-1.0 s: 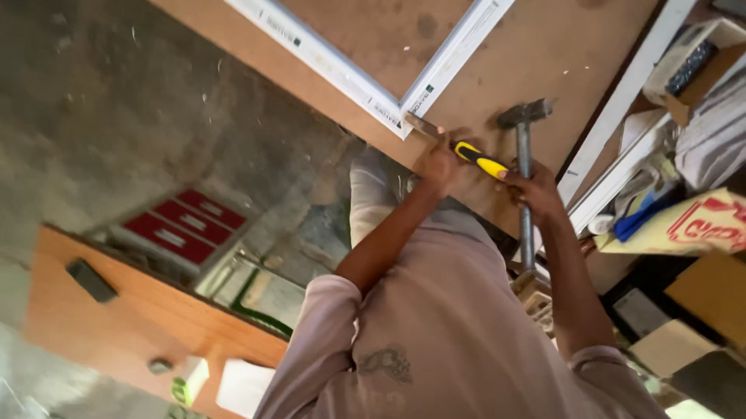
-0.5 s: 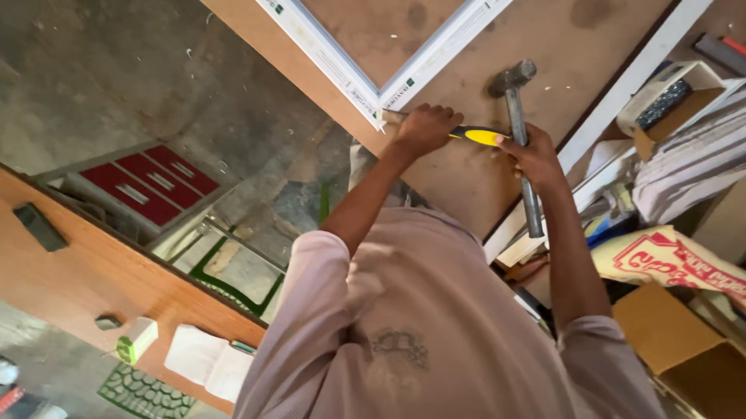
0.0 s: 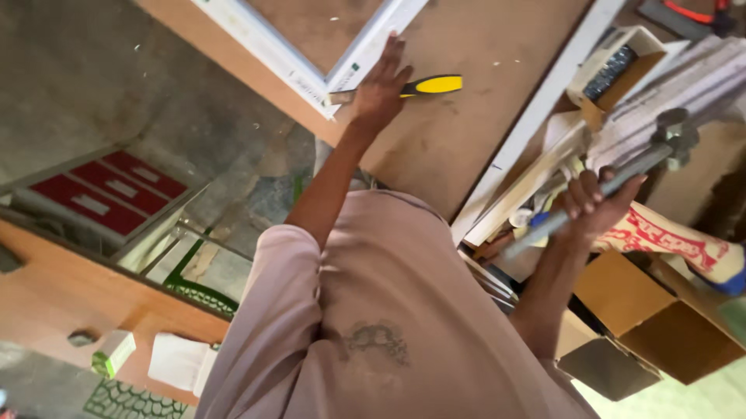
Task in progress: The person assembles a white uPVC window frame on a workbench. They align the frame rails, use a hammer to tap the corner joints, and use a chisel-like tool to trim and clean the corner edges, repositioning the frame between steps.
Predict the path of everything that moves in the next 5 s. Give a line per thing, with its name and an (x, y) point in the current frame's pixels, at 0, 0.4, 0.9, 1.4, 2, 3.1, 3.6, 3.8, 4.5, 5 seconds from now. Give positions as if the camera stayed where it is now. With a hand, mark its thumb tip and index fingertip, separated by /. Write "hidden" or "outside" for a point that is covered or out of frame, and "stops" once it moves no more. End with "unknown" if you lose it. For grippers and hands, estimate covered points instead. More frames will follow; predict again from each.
white uPVC window frame: (328, 91) (328, 91) (328, 91) (328, 91) (328, 91) (318, 58) (264, 36) (258, 57) (169, 47) outside
metal hammer: (618, 180) (473, 151) (504, 190) (516, 184) (460, 159) (486, 147) (460, 153) stops
yellow and black chisel: (402, 90) (391, 88) (396, 108) (386, 102) (379, 93) (448, 67) stops
left hand: (407, 90)/(414, 69) (397, 84)/(404, 68) (394, 99)/(403, 87) (385, 92)/(396, 70) (381, 83)/(391, 61) (339, 76)/(329, 48) (219, 148)/(210, 109) (190, 165)/(177, 125) outside outside
right hand: (644, 181)/(603, 176) (482, 138)/(467, 150) (500, 175)/(495, 190) (512, 173)/(505, 186) (456, 153)/(457, 165) (467, 162)/(491, 156) outside outside (238, 85)/(237, 47) outside

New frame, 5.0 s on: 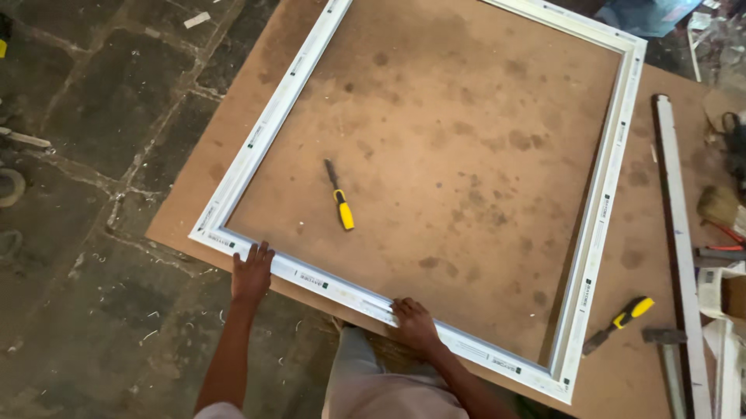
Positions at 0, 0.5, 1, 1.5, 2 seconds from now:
white uPVC window frame: (367, 305) (342, 294) (216, 207) (228, 216) (229, 218)
yellow and black chisel: (339, 196) (339, 196) (324, 217) (274, 224) (265, 223)
left hand: (272, 271)/(274, 248) (293, 277)/(287, 257) (266, 165)/(248, 156) (265, 157)/(259, 160) (263, 156)/(255, 157)
right hand: (385, 324)/(390, 301) (374, 267)/(379, 255) (343, 232)/(339, 216) (304, 217)/(295, 209) (296, 217)/(290, 213)

